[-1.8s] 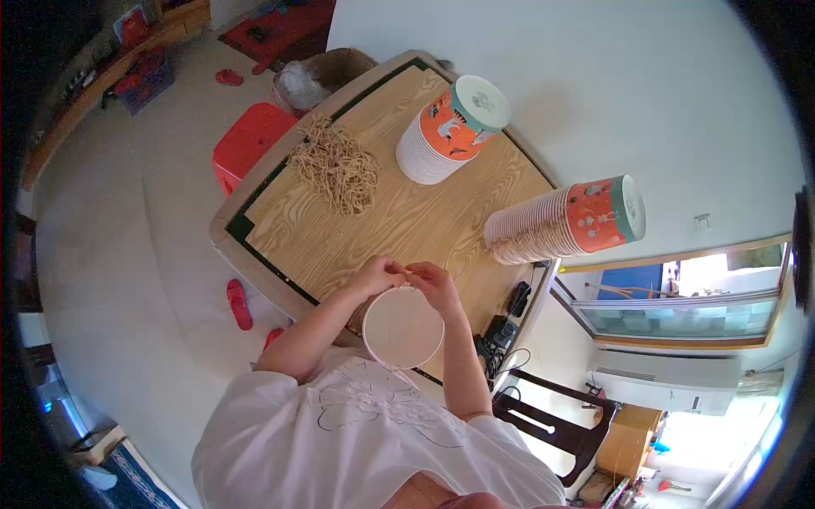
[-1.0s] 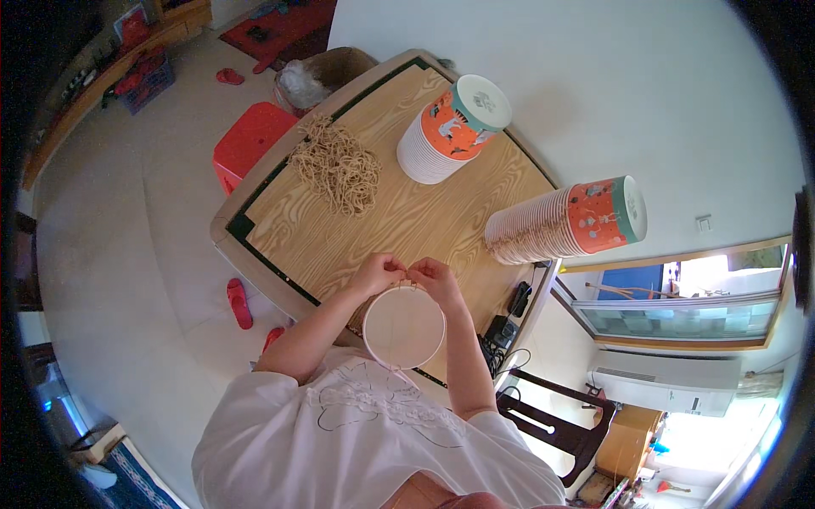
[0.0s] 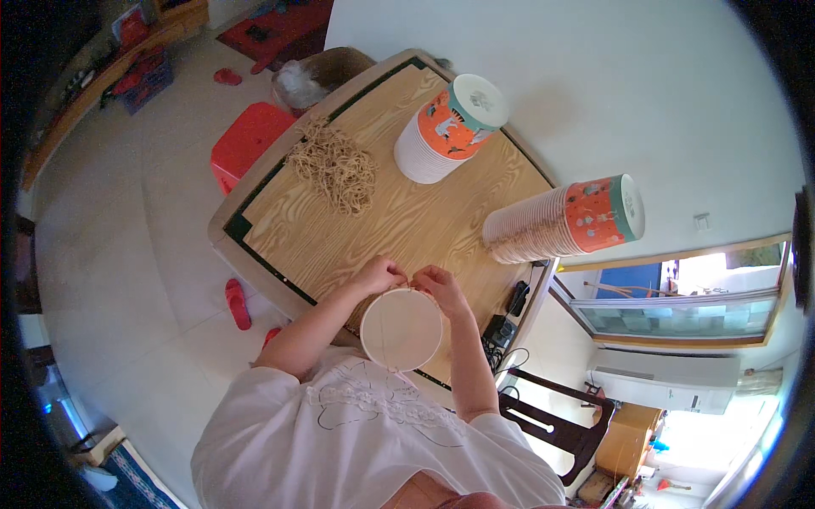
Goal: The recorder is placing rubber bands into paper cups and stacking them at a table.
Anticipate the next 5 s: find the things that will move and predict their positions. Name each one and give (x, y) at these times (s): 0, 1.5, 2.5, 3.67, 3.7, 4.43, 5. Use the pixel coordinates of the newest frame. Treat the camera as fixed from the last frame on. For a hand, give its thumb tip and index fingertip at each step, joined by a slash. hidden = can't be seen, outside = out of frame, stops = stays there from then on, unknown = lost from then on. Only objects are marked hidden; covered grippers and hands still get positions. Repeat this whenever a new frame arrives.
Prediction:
orange and green paper cup: (401, 328) (399, 330) (397, 334) (500, 272) (516, 266) (642, 206) (608, 214)
piece of tan twine: (409, 282) (403, 279) (388, 279) hidden hidden hidden hidden
left hand: (405, 283)/(404, 280) (403, 276)/(400, 274) (397, 276)/(392, 275) (453, 277)/(463, 245) (472, 279)/(481, 244) (611, 184)/(624, 169) (565, 206)/(580, 189)
right hand: (417, 278)/(415, 280) (410, 281)/(408, 284) (385, 301)/(388, 297) (533, 276)/(521, 260) (555, 272)/(542, 255) (646, 251)/(662, 243) (594, 263)/(616, 256)

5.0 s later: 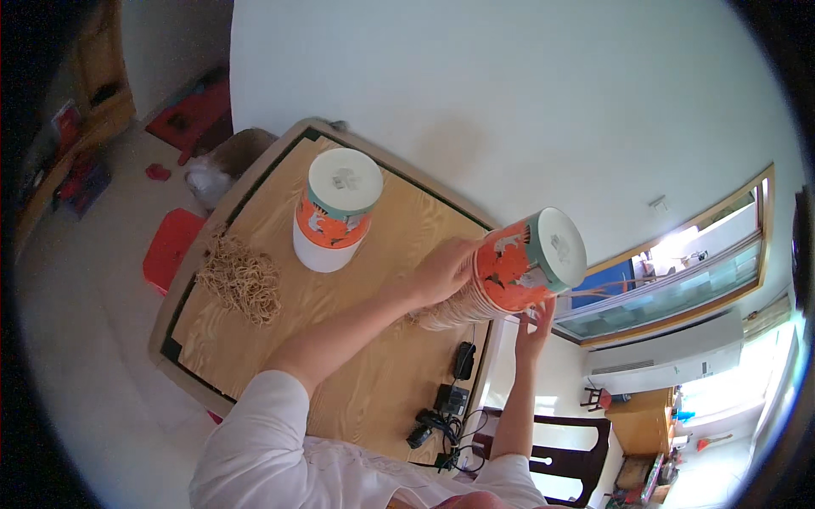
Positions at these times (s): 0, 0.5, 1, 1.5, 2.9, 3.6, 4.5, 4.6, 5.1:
orange and green paper cup: (339, 199) (339, 199) (345, 198) (342, 198) (322, 398) (321, 406) stops
piece of tan twine: hidden hidden hidden hidden hidden (288, 405) (313, 403) (313, 402) (321, 393)
left hand: (472, 267)/(486, 242) (307, 252)/(309, 250) (302, 226)/(301, 227) (300, 224)/(300, 225) (253, 344)/(246, 344) (273, 413)/(282, 405) (304, 408)/(302, 399) (302, 406)/(300, 396) (313, 399)/(312, 396)
right hand: (531, 312)/(556, 296) (409, 278)/(405, 271) (384, 223)/(381, 225) (379, 228)/(375, 232) (357, 418)/(348, 414) (294, 435)/(307, 400) (321, 408)/(322, 403) (322, 407)/(322, 402) (329, 398)/(329, 393)

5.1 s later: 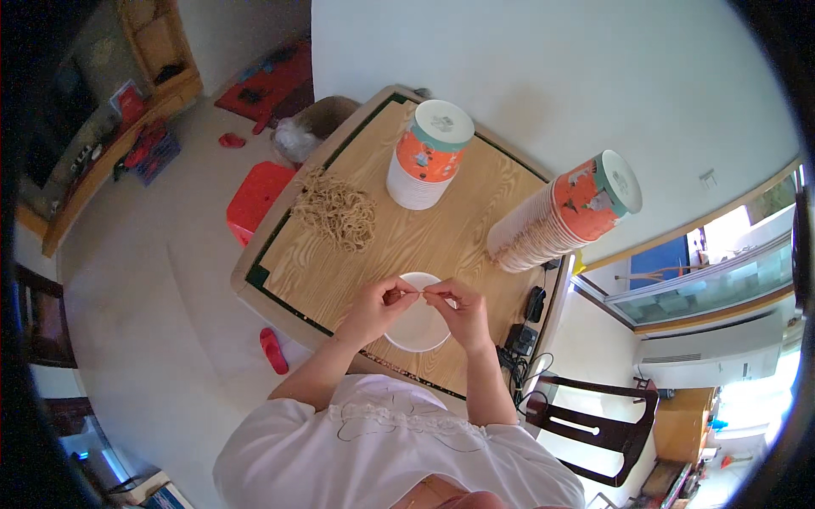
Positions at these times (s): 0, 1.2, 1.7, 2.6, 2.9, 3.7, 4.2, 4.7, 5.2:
orange and green paper cup: (416, 313) (398, 316) stops

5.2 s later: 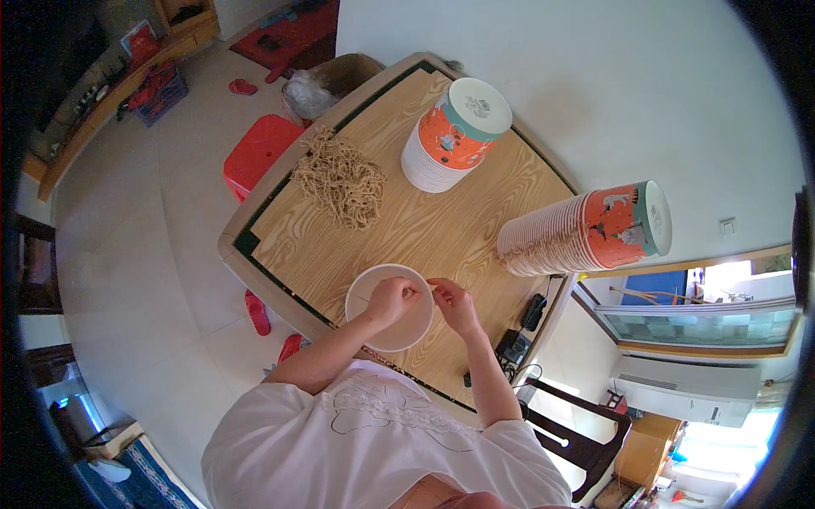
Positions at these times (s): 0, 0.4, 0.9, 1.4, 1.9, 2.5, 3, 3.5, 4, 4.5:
orange and green paper cup: (390, 308) (389, 308) (390, 306) (408, 319) (414, 324) stops
piece of tan twine: (425, 288) (426, 287) (432, 280) (425, 271) (426, 272) (422, 274) (428, 274) stops
left hand: (418, 296)/(414, 292) (420, 294)/(416, 290) (421, 289)/(425, 281) (418, 274)/(413, 270) (421, 276)/(418, 274) (421, 278)/(416, 277) (420, 276)/(417, 274) (420, 279)/(417, 277) stops
right hand: (437, 293)/(432, 282) (435, 294)/(430, 283) (436, 289)/(434, 286) (432, 266)/(430, 265) (434, 257)/(430, 268) (426, 268)/(425, 270) (433, 264)/(431, 265) (433, 268)/(431, 269) (437, 268)/(436, 270) (438, 266)/(438, 271)

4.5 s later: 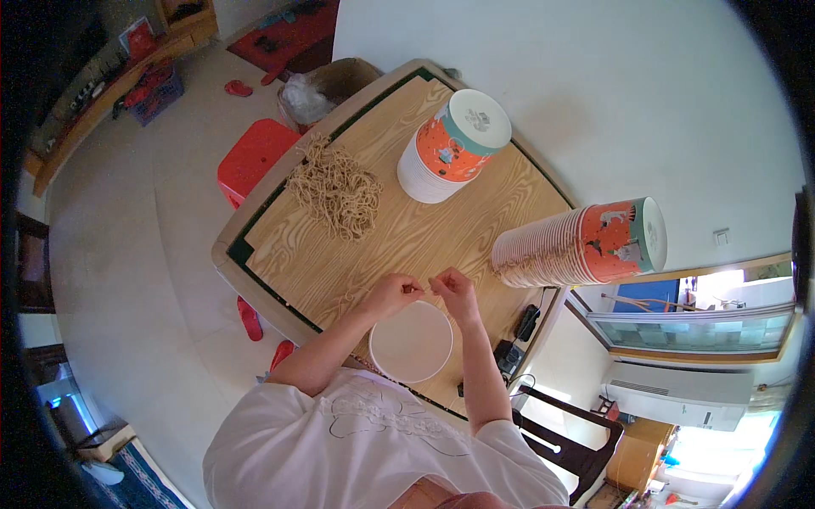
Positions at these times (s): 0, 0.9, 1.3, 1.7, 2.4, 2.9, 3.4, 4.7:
right hand: (435, 279)/(435, 283) (436, 279)/(433, 278) (428, 284)/(427, 284) (426, 286)/(425, 286) (424, 288)/(425, 288) (425, 292)/(425, 292) (428, 287)/(431, 285) (423, 286)/(424, 285)

